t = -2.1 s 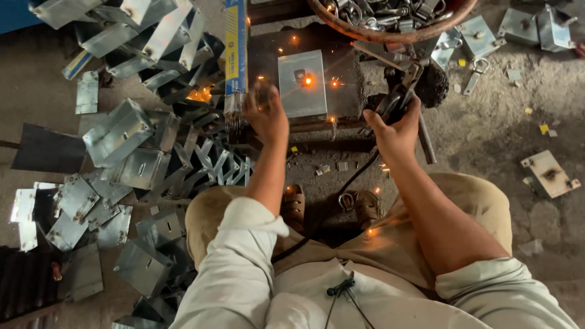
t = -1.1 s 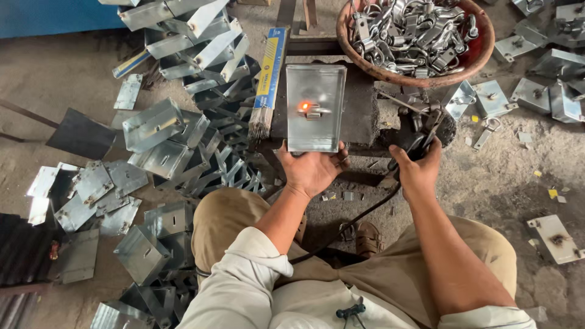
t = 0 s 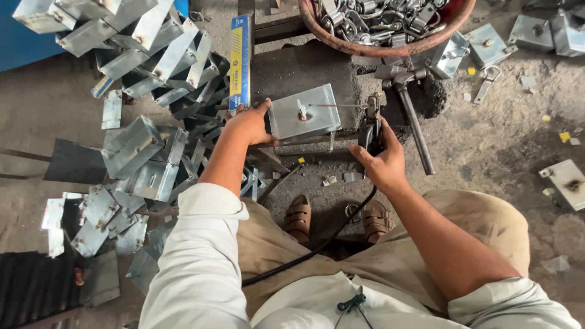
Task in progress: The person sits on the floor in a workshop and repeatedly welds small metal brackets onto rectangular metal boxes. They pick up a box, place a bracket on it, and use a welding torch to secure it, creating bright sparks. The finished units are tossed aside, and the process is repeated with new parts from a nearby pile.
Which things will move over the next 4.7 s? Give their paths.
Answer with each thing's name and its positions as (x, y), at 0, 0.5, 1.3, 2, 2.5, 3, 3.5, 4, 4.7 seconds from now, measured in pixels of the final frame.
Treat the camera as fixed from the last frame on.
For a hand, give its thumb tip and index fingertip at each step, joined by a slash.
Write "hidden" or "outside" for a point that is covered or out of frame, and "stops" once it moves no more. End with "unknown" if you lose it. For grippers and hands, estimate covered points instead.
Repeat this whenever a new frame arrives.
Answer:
black welding electrode holder with cable: (370, 133) (366, 133) (364, 133) (367, 115) (308, 173) (294, 172) (288, 174) (283, 176) (289, 166)
left hand: (278, 149)/(269, 97) (280, 144)/(271, 94) (280, 141)/(271, 92) (276, 136)/(261, 85) (376, 236)/(372, 214) (402, 224)/(402, 204) (402, 222)/(403, 201) (403, 218)/(405, 197) (396, 217)/(399, 196)
right hand: (352, 147)/(373, 117) (347, 146)/(362, 122) (346, 147)/(361, 127) (347, 132)/(379, 98) (319, 186)/(316, 169) (297, 186)/(288, 171) (294, 186)/(284, 172) (290, 187)/(281, 173) (296, 178)/(287, 162)

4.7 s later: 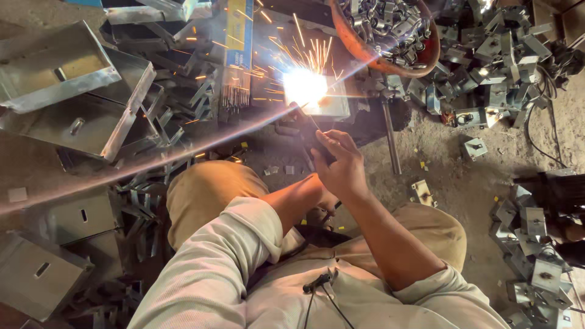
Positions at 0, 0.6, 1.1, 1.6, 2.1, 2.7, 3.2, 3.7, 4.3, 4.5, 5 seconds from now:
galvanized metal box with latch: (316, 94) (316, 94) (301, 87) (315, 124) (479, 260) (479, 260) hidden hidden hidden hidden hidden
black welding electrode holder with cable: (312, 137) (470, 174) (397, 245) (376, 237) (407, 240) hidden hidden hidden hidden hidden hidden
slotted galvanized metal box: (57, 67) (57, 67) hidden hidden hidden hidden (59, 25) (120, 84) (278, 95) (292, 100) (309, 137)
left hand: (341, 211)/(341, 194) (320, 122)/(320, 85) (286, 109)/(303, 69) (362, 147)/(386, 129) (428, 189)/(445, 173) (267, 127)/(260, 112) (107, 82)/(80, 59) (117, 65)/(106, 67) (296, 104)/(287, 104) (310, 115)/(300, 115) (380, 53)/(354, 45)
right hand: (316, 150)/(319, 132) (502, 175)/(468, 169) (398, 252)/(386, 244) (382, 237)/(377, 248) (411, 247)/(402, 255) outside (372, 215)/(371, 210) (346, 167)/(342, 164) (337, 123)/(331, 124) (319, 139)/(316, 139) (297, 152)/(307, 137)

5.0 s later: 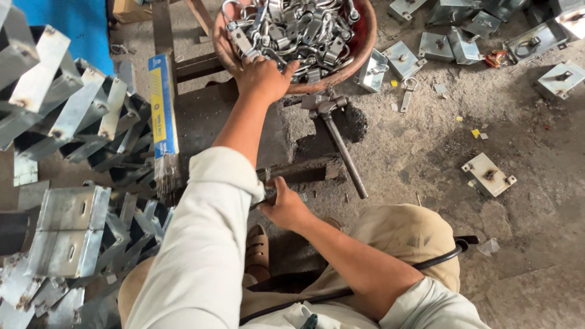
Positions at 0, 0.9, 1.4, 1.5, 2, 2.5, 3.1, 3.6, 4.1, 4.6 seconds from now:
slotted galvanized metal box: (266, 187) (218, 187) (218, 187) (218, 187) (218, 187) (218, 187) (242, 179) (235, 188) (216, 156) (224, 135)
steel shackle with bracket: hidden (275, 89) (213, 166) (213, 166) (229, 166) (230, 169) (242, 163) (232, 175) (218, 151) (219, 140)
metal-handled hammer: (339, 142) (339, 142) (315, 130) (323, 128) (291, 131) (268, 185) (309, 148) (286, 169) (329, 135) (328, 141)
left hand: (294, 62)/(272, 69) (262, 80)/(269, 81) (205, 148)/(209, 147) (205, 149)/(207, 146) (218, 148)/(220, 146) (219, 150)/(221, 148) (230, 153)/(226, 145) (222, 168)/(220, 156) (235, 193)/(224, 178) (212, 133)/(212, 133)
right hand: (261, 207)/(271, 183) (293, 168)/(310, 142) (317, 162)/(331, 131) (332, 158)/(344, 130) (315, 170)/(315, 155) (299, 218)/(300, 203) (320, 187)/(322, 184) (309, 192)/(316, 179) (344, 163)/(347, 147) (428, 176)/(444, 161)

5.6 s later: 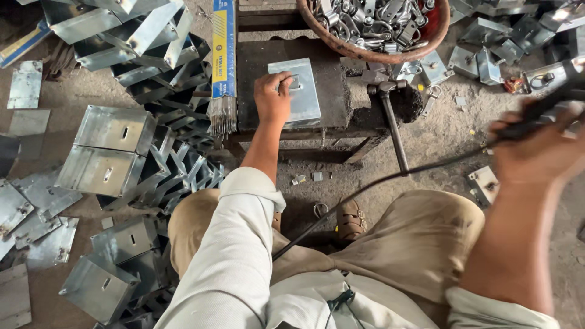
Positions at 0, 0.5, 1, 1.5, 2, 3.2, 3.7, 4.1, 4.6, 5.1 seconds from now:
black welding electrode holder with cable: (539, 111) (363, 120) (343, 124) (340, 121) (339, 122) (387, 111) (388, 122) (382, 125) (407, 129) (377, 141)
slotted galvanized metal box: (296, 91) (296, 91) (296, 91) (296, 91) (296, 91) (289, 92) (303, 95) (300, 93) (301, 114) (305, 113)
steel shackle with bracket: (294, 83) (297, 80) (299, 75) (300, 73) (302, 74) (293, 84) (312, 84) (313, 84) (309, 108) (312, 106)
left hand: (290, 80)/(289, 74) (291, 79)/(288, 75) (290, 75)/(287, 70) (291, 74)/(288, 71) (290, 73)/(288, 68) (317, 122)/(268, 100) (266, 128)/(317, 123) (267, 120)/(292, 116) (268, 143)/(261, 92) (271, 140)/(264, 91)
right hand: outside/(544, 104) (342, 135)/(369, 109) (323, 138)/(350, 110) (321, 138)/(344, 109) (320, 139)/(349, 109) (361, 130)/(400, 98) (366, 139)/(405, 109) (362, 154)/(392, 123) (397, 150)/(416, 122) (378, 161)/(380, 138)

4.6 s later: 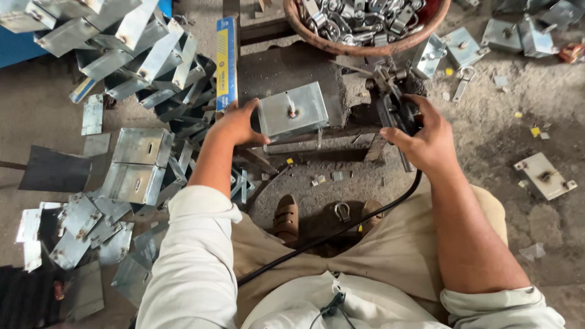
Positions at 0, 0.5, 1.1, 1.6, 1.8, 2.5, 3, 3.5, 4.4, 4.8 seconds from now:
black welding electrode holder with cable: (395, 108) (367, 126) (369, 125) (366, 124) (367, 122) (368, 123) (364, 123) (377, 108) (264, 203) (268, 190)
slotted galvanized metal box: (292, 111) (296, 109) (296, 108) (298, 105) (297, 104) (300, 103) (298, 102) (286, 103) (240, 147) (240, 147)
steel shackle with bracket: (292, 106) (295, 103) (296, 103) hidden hidden hidden hidden (288, 101) (253, 134) (253, 134)
left hand: (266, 145)/(253, 98) (268, 143)/(256, 96) (268, 144)/(257, 97) (268, 140)/(258, 94) (268, 139)/(259, 95) (270, 137)/(259, 92) (269, 140)/(258, 94) (271, 136)/(247, 81) (295, 196)/(284, 170) (264, 208)/(250, 174)
right hand: (385, 134)/(407, 98) (368, 148)/(373, 122) (364, 146)/(371, 116) (363, 146)/(371, 116) (364, 145)/(368, 117) (368, 144)/(369, 116) (363, 144)/(365, 117) (381, 122)/(381, 90) (265, 225)/(268, 176) (265, 210)/(275, 164)

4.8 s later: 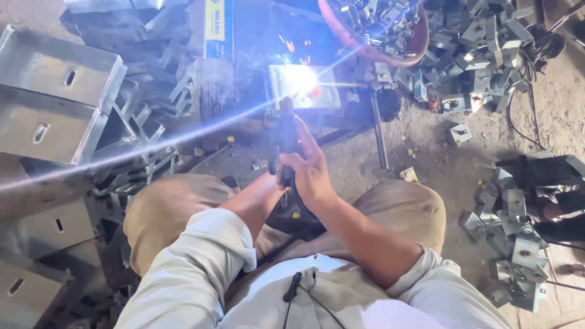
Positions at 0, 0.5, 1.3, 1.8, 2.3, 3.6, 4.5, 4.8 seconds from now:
black welding electrode holder with cable: (286, 139) (290, 136) (291, 134) (297, 132) (303, 142) (385, 239) (405, 243) hidden
slotted galvanized metal box: (304, 88) (304, 88) (304, 88) (304, 88) (304, 88) hidden (533, 301) (533, 301)
left hand: (280, 155)/(274, 115) (283, 159)/(273, 110) (287, 138)/(284, 119) (284, 144)/(284, 121) (298, 180)/(301, 162) unknown
right hand: (284, 158)/(296, 116) (288, 153)/(303, 111) (290, 152)/(305, 111) (295, 149)/(309, 111) (318, 176)/(323, 122) (390, 237)/(379, 248) (434, 228)/(425, 237) (448, 179)/(445, 187)

